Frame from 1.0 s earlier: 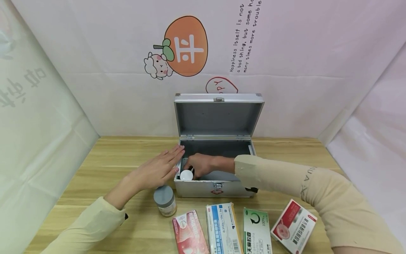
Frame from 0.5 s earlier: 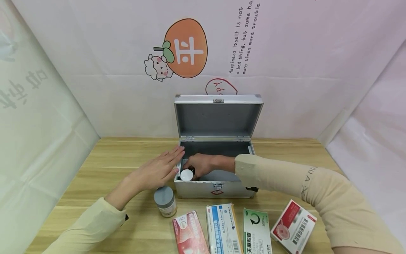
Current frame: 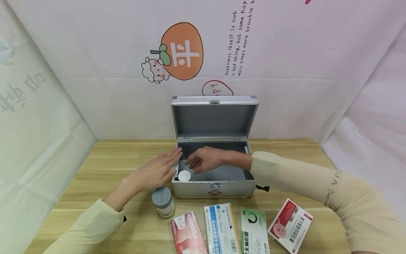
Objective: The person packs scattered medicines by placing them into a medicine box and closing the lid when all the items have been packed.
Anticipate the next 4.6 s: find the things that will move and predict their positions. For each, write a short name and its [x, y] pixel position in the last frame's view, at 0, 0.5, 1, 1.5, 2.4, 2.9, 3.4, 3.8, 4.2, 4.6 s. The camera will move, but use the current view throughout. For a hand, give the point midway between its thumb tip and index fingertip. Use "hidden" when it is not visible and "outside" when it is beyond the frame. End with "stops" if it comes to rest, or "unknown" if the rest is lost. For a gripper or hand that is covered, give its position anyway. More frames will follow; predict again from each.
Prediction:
right hand: [193, 169] [197, 161] [213, 169] [230, 183] [257, 207] [270, 214] [278, 222] [283, 227] [284, 229] [287, 229]

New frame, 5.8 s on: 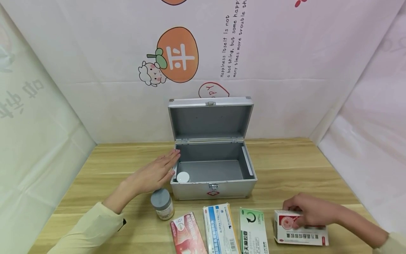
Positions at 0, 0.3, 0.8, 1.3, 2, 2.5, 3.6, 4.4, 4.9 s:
red and white medicine carton: [301, 229] [300, 228] [297, 227] [290, 225] [282, 219] [276, 213] [265, 201] [258, 191] [256, 187]
right hand: [295, 225] [293, 220] [292, 217] [285, 213] [277, 207] [273, 201] [262, 189] [253, 182] [251, 177]

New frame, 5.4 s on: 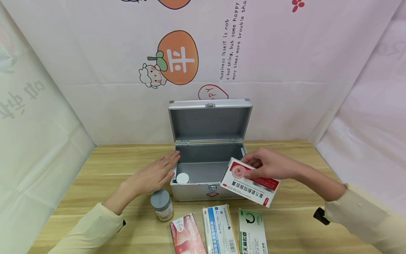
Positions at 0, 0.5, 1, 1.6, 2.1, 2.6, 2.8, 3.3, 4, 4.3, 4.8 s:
red and white medicine carton: [250, 183] [246, 180] [240, 176] [234, 170] [228, 165] [222, 162] [221, 162] [218, 161] [216, 166] [215, 169] [213, 173]
right hand: [245, 174] [241, 171] [235, 168] [229, 162] [222, 157] [215, 154] [214, 152] [213, 152] [213, 158] [211, 163] [210, 168]

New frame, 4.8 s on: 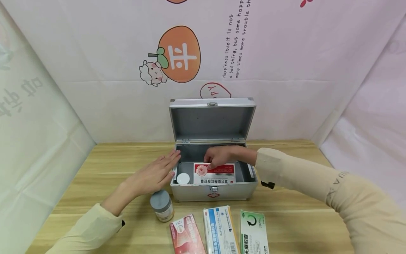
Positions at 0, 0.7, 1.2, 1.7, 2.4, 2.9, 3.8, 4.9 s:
right hand: [211, 169] [206, 173] [207, 176] [206, 176] [209, 174] [208, 170] [222, 177] [243, 218]

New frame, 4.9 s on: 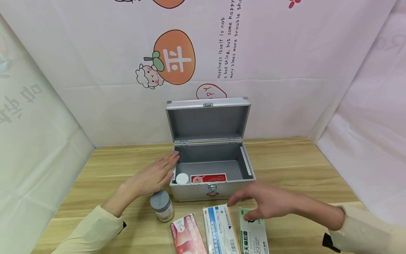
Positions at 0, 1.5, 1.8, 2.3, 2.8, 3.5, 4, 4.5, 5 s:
green and white medicine carton: [253, 233] [254, 236] [254, 237] [255, 237] [257, 236] [259, 236] [263, 233] [264, 230] [265, 230]
right hand: [240, 214] [249, 238] [251, 237] [255, 234] [258, 241] [261, 237] [261, 231] [265, 226] [266, 225]

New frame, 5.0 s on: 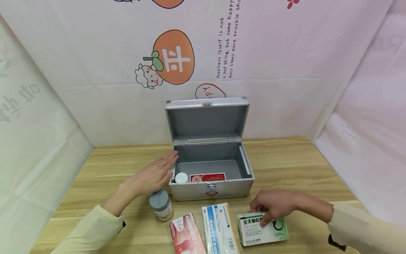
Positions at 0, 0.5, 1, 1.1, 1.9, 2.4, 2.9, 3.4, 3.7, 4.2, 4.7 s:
green and white medicine carton: [263, 229] [264, 226] [260, 219] [260, 218] [259, 211] [257, 207] [254, 201] [251, 195] [250, 189] [245, 185] [241, 179]
right hand: [264, 224] [265, 222] [261, 216] [261, 215] [260, 208] [257, 204] [254, 198] [252, 192] [251, 186] [246, 182] [242, 176]

